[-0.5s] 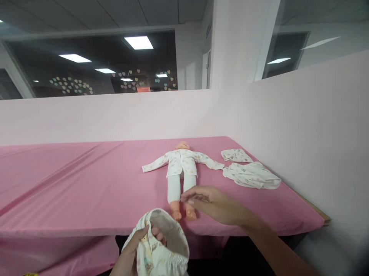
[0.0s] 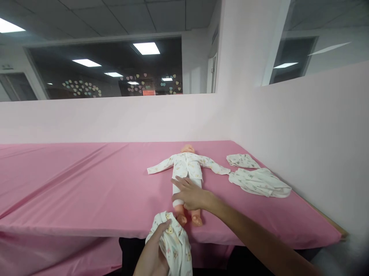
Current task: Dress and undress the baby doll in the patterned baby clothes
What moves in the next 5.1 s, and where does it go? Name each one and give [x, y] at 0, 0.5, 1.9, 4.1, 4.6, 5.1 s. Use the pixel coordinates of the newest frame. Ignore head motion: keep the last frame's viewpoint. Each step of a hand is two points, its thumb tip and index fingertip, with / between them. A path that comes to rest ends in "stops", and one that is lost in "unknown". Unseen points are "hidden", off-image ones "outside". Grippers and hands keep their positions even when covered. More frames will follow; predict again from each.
white patterned baby pants: [172, 244] [173, 223] [164, 219] [176, 207] [175, 215] [171, 212]
baby doll in patterned shirt: [187, 172] [184, 169] [179, 169] hidden [185, 169] [186, 168]
left hand: [175, 219]/[176, 221] [170, 197]/[168, 193] [173, 203]/[170, 192] unknown
right hand: [186, 202]/[174, 202] [184, 187]/[173, 177] [166, 223]/[166, 220] [184, 192]/[186, 181] unknown

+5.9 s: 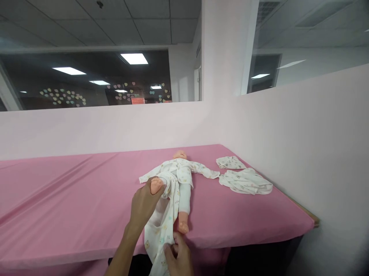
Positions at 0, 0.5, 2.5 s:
white patterned baby pants: [162, 224] hidden [193, 203]
left hand: [162, 185]/[158, 181] [158, 183]/[153, 182] [179, 192]/[170, 173]

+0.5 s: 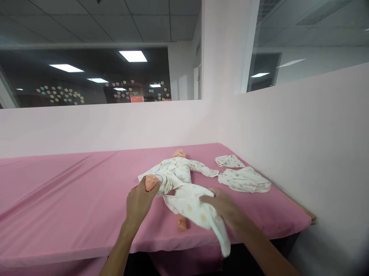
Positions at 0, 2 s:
left hand: [157, 182]/[152, 181] [178, 191]/[169, 172]

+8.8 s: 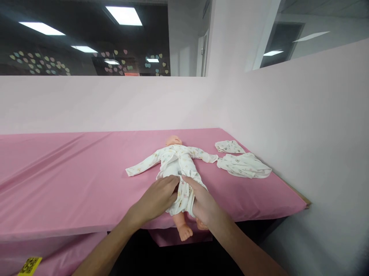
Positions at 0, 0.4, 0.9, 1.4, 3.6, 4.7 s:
white patterned baby pants: [183, 197] [178, 201] [177, 222] [205, 211] [201, 201] [192, 196]
left hand: [177, 190]/[180, 193] [183, 174]/[190, 176] [191, 195]/[203, 199] [195, 189]/[208, 188] [197, 197]/[204, 191] [190, 177]/[191, 175]
right hand: [183, 177]/[178, 177] [181, 186]/[184, 185] [183, 202]/[181, 205] [229, 196]/[225, 193] unknown

